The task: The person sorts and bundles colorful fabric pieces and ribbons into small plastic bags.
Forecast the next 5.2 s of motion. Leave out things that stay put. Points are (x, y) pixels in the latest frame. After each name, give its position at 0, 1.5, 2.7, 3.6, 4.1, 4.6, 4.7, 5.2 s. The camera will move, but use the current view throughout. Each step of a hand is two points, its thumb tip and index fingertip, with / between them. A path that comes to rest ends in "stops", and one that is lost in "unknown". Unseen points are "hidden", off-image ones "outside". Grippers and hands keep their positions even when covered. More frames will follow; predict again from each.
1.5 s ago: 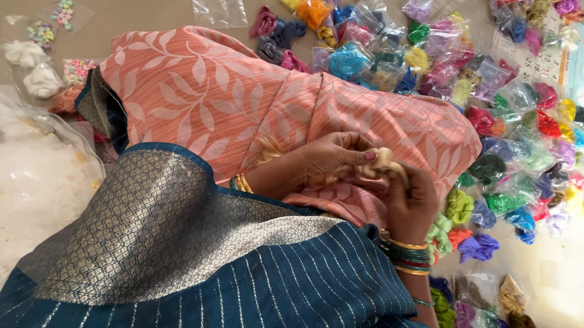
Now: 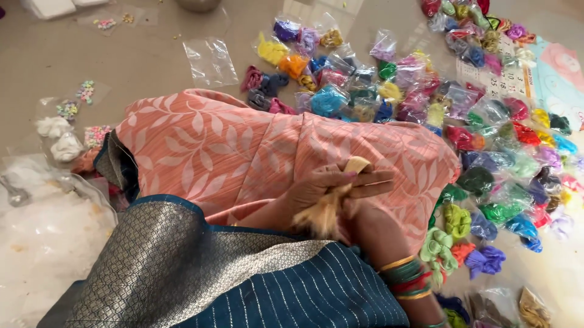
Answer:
beige fabric bundle: (339, 191) (352, 185) (351, 208) (364, 197) (353, 210) (344, 194) (347, 203) (360, 187)
left hand: (351, 168)/(367, 170) (349, 201)/(354, 201) (347, 196)/(354, 196) (354, 208)/(354, 193) (341, 205)/(345, 195) (332, 174)/(338, 169) (338, 187)/(347, 175) (332, 175)/(337, 167)
right hand: (354, 215)/(359, 208) (359, 209)/(369, 195) (361, 209)/(370, 197) (364, 199)/(375, 191) (358, 212)/(360, 195) (358, 212)/(358, 192) (355, 212)/(353, 194) (370, 197)/(371, 186)

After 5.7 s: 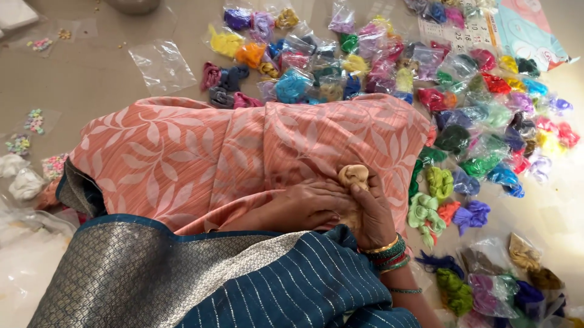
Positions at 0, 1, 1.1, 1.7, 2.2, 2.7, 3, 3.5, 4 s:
beige fabric bundle: (353, 182) (481, 202) (488, 203) (495, 205) (495, 205) (495, 205) (495, 205) (495, 205) hidden
left hand: (336, 221)/(349, 204) (299, 177)/(302, 176) (300, 177)/(304, 177) (308, 180)/(311, 180) (306, 166)/(310, 164) (289, 143)/(277, 136) (283, 149)/(274, 148) (283, 144)/(278, 148) (263, 113)/(262, 118)
right hand: (356, 185)/(356, 166) (501, 201)/(507, 199) (489, 203)/(493, 207) (380, 125)/(377, 113) (354, 113)/(370, 113) (305, 150)/(310, 150) (287, 157)/(289, 158) (285, 155)/(285, 159) (294, 164)/(294, 166)

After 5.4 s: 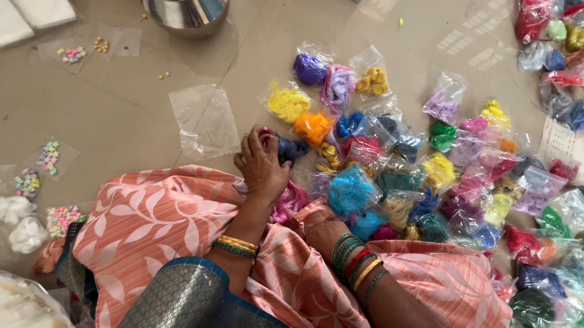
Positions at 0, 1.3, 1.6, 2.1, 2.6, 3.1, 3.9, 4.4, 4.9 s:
dark blue fabric bundle: (289, 149) (328, 155) (333, 170) (418, 176) (365, 190) (343, 188) (337, 189) (337, 177) (348, 185)
grey fabric bundle: hidden hidden hidden (280, 192) (261, 180) stops
left hand: (289, 164)/(275, 139) (324, 148)/(325, 145) (311, 178)/(311, 162) (275, 160)/(268, 155) (356, 227)/(359, 197) (336, 199)/(340, 179) (337, 205)/(343, 167) (325, 179)/(325, 164) (328, 197)/(324, 187)
right hand: (315, 238)/(316, 238) (324, 178)/(332, 154) (348, 170)/(346, 163) (436, 170)/(440, 168) (393, 195)/(398, 160) (371, 191)/(378, 172) (349, 193)/(348, 186) (360, 183)/(361, 174) (377, 183)/(385, 169)

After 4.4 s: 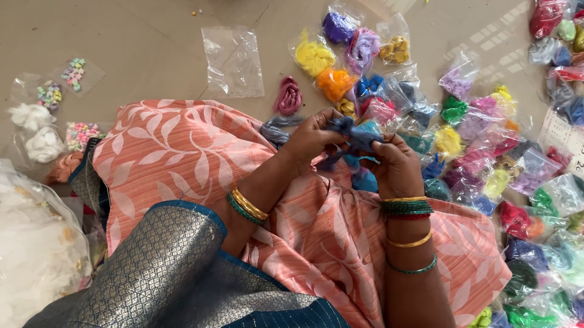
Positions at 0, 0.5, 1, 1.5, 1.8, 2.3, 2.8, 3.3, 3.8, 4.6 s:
dark blue fabric bundle: (354, 138) (367, 145) (365, 152) (373, 158) (378, 154) (359, 153) (355, 153) (346, 150) (349, 149) (337, 142)
left hand: (343, 138)/(345, 123) (346, 152)/(345, 142) (359, 168)/(353, 146) (352, 148)/(360, 135) (350, 148)/(359, 135) (349, 136)/(336, 113) (351, 155)/(350, 144) (343, 134)/(341, 130) (340, 146)/(341, 136) (331, 132)/(330, 124)
right hand: (378, 145)/(380, 137) (397, 146)/(407, 132) (377, 145)/(383, 133) (396, 154)/(395, 143) (405, 153)/(405, 140) (377, 143)/(381, 134) (363, 145)/(367, 138) (360, 145)/(362, 134) (359, 146)/(355, 142) (354, 147)/(350, 140)

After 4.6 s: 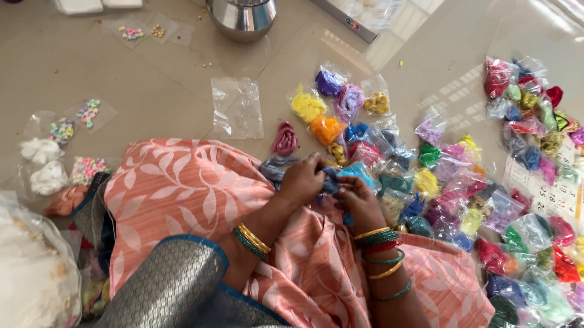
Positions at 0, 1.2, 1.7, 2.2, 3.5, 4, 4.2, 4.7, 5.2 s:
lavender fabric bundle: (349, 102) (356, 115) (305, 188) (385, 226) outside outside (319, 304) (365, 321) outside
left hand: (323, 172)/(322, 165) (336, 156)/(331, 144) (330, 153)/(335, 152) (335, 152)/(329, 144) (283, 212)/(303, 165) (273, 262)/(284, 228) (259, 247)/(248, 226) (324, 229)/(312, 211) outside
right hand: (345, 187)/(341, 180) (388, 131)/(380, 118) (335, 207)/(327, 204) (452, 267)/(441, 263) unknown

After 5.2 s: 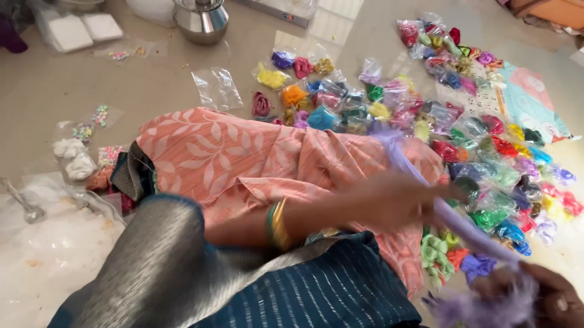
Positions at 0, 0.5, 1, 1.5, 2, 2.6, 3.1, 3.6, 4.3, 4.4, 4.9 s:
lavender fabric bundle: (461, 226) (385, 206) (377, 191) (345, 184) (299, 169) (293, 161) (314, 175) (338, 185) (331, 176) (324, 173) (340, 171)
left hand: (433, 210)/(466, 191) (394, 283)/(434, 266) (361, 199)/(365, 181) (235, 143)/(240, 142) (255, 156)/(258, 145) (233, 140)/(243, 149) (235, 146)/(237, 146) (239, 148)/(242, 153) (224, 140)/(237, 146) (231, 142)/(237, 141) (230, 141)/(241, 146)
right hand: (481, 258)/(487, 234) (389, 255)/(391, 234) (412, 231)/(405, 213) (463, 227)/(458, 212) (334, 176)/(332, 140) (362, 184)/(353, 171) (457, 238)/(454, 219) (266, 161)/(260, 123) (469, 232)/(471, 223) (460, 242)/(465, 227) (284, 171)/(278, 137)

